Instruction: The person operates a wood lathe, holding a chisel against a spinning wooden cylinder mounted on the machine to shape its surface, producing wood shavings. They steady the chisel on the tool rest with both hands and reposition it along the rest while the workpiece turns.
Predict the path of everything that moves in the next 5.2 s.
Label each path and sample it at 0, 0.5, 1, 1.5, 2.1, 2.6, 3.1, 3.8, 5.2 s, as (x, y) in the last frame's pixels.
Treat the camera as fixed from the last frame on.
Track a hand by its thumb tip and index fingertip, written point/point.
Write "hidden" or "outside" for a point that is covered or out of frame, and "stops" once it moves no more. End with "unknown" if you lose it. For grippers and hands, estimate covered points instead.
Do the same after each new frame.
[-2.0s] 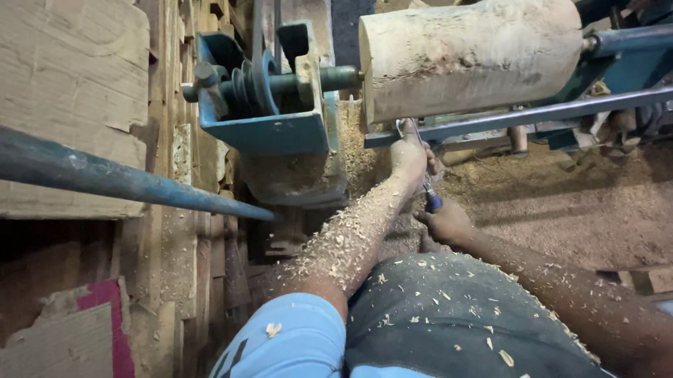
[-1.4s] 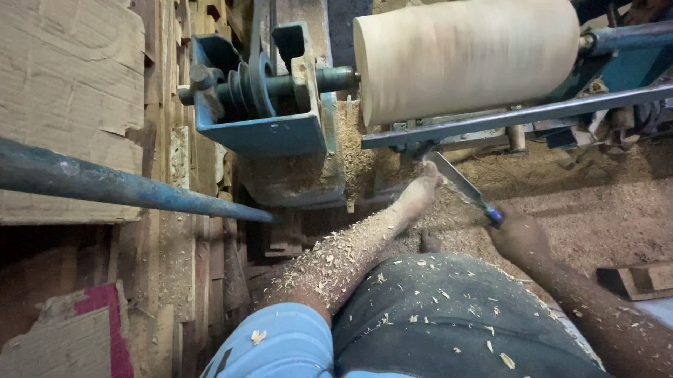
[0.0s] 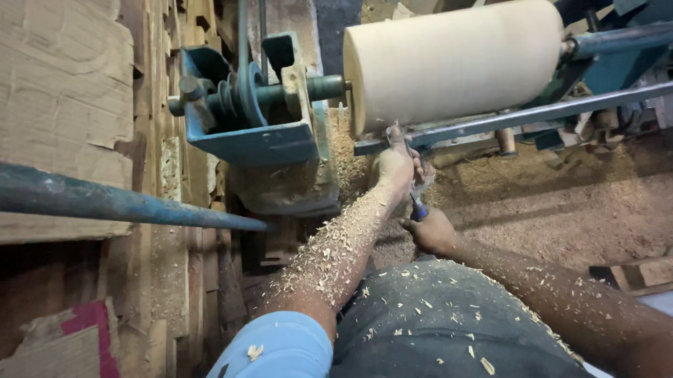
gouge chisel with blue-banded wooden handle: (415, 202) (409, 203) (405, 198) (437, 208) (436, 208) (444, 216) (521, 233) (463, 161) (444, 143)
left hand: (394, 128)/(414, 155) (384, 131)/(405, 157) (371, 130)/(393, 150) (364, 185)/(383, 202) (386, 174)/(409, 186) (374, 178)/(395, 191) (354, 211)/(364, 221) (344, 237)/(347, 245) (343, 252)/(348, 261)
right hand: (403, 221)/(417, 227) (396, 224)/(409, 227) (395, 221)/(407, 222) (457, 216)/(463, 215) (442, 228)/(453, 221) (456, 241)/(462, 226) (516, 254)/(526, 252) (470, 170)/(469, 176) outside

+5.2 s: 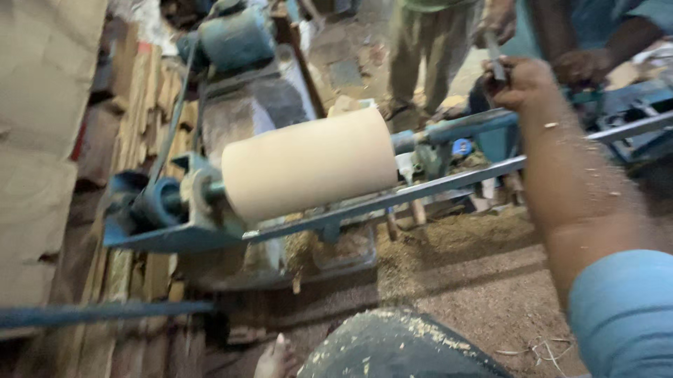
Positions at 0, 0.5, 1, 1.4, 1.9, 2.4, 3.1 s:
long flat grey steel chisel: (496, 65) (485, 181) (409, 264) (405, 259) (405, 255) (393, 265) hidden
left hand: (283, 327)/(293, 337) (318, 300)/(326, 308) (386, 222)/(404, 231) (383, 211)/(400, 219) (382, 202)/(396, 212) (376, 205)/(392, 219) (282, 287)/(282, 281)
right hand: (496, 44)/(482, 53) (481, 220)/(488, 198) (421, 295)/(421, 280) (412, 279)/(410, 288) (408, 269)/(407, 281) (406, 274)/(401, 283) (507, 220)/(494, 217)

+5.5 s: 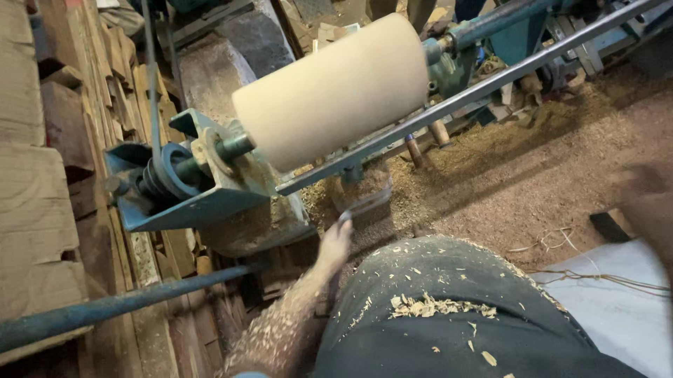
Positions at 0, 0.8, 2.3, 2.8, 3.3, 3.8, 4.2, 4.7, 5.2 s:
long flat grey steel chisel: (339, 262) (447, 178) (456, 169) (439, 177) (430, 182) (419, 186) (412, 190) (408, 192) (403, 193)
left hand: (349, 223)/(347, 217) (421, 128)/(437, 141) (426, 109)/(450, 121) (405, 119)/(430, 135) (394, 124)/(419, 139) (380, 131)/(408, 146) (373, 134)/(400, 149) (368, 138)/(397, 150) (360, 142)/(391, 154)
right hand: (565, 195)/(571, 181) (456, 192)/(453, 205) (460, 178)/(460, 193) (444, 186)/(446, 202) (434, 191)/(436, 205) (422, 195)/(427, 211) (417, 199)/(420, 214) (412, 201)/(415, 214) (408, 202)/(413, 217)

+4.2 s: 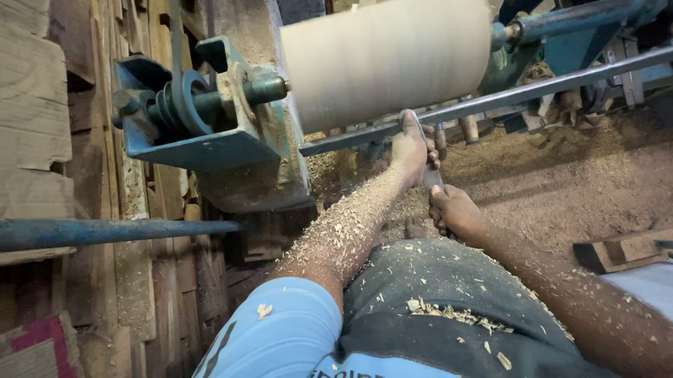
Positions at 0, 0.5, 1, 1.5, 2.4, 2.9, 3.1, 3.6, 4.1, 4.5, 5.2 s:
long flat grey steel chisel: (432, 178) (427, 180) (422, 180) (417, 181) (409, 183) (400, 183) (398, 186) (391, 186) (383, 187) (376, 187) (366, 188)
left hand: (407, 112)/(430, 135) (401, 115)/(426, 135) (392, 117)/(419, 137) (387, 118)/(413, 136) (376, 120)/(404, 139) (365, 123)/(396, 141) (362, 124)/(393, 142) (356, 125)/(385, 143) (345, 128)/(375, 143) (337, 128)/(368, 144) (325, 130)/(357, 148)
right hand: (434, 189)/(434, 205) (429, 190)/(429, 204) (425, 190)/(426, 206) (420, 191)/(421, 207) (411, 193)/(413, 207) (404, 195)/(407, 210) (401, 194)/(404, 208) (394, 196)/(396, 211) (387, 198)/(389, 211) (380, 198)/(382, 211) (370, 199)/(373, 211)

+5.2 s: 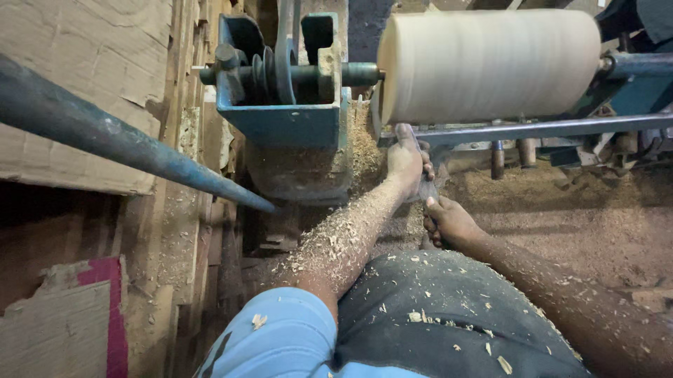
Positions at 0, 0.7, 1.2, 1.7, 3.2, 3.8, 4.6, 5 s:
long flat grey steel chisel: (427, 189) (421, 189) (418, 188) (423, 187) (444, 189) (452, 190) (466, 190) (476, 191)
left hand: (400, 124)/(425, 148) (392, 125)/(418, 148) (386, 125)/(412, 147) (392, 125)/(417, 148) (418, 124)/(441, 150) (430, 123)/(451, 150) (449, 123)/(470, 152) (461, 123)/(478, 153)
right hand: (428, 200)/(428, 214) (424, 199)/(425, 213) (419, 197)/(422, 213) (426, 198)/(427, 212) (444, 200)/(444, 214) (453, 200)/(452, 216) (467, 203)/(464, 217) (474, 204)/(471, 216)

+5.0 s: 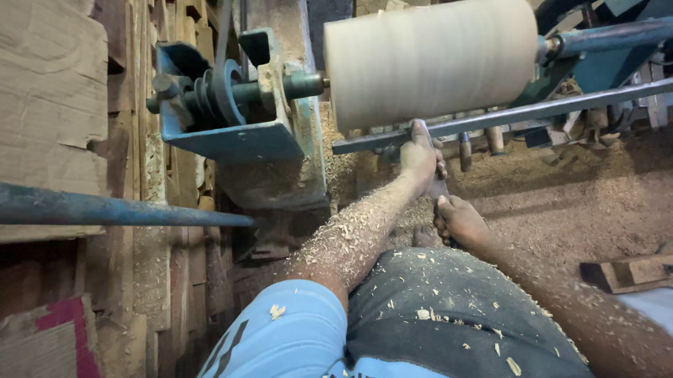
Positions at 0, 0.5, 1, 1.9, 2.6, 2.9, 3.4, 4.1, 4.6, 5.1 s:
long flat grey steel chisel: (440, 187) (448, 186) (439, 187) (423, 188) (416, 188) (408, 188) (400, 188) (392, 188) (390, 190) (384, 189)
left hand: (416, 121)/(438, 148) (429, 119)/(449, 149) (415, 121)/(437, 147) (395, 123)/(420, 148) (384, 125)/(409, 148) (375, 126)/(401, 149) (364, 127)/(393, 148) (353, 129)/(384, 149) (349, 130)/(380, 150) (342, 130)/(373, 150)
right hand: (441, 199)/(439, 213) (447, 198)/(445, 212) (439, 199)/(438, 212) (425, 198)/(424, 212) (418, 199)/(420, 213) (411, 199)/(413, 212) (404, 199)/(405, 212) (395, 199)/(398, 211) (393, 199)/(397, 214) (389, 198)/(393, 213)

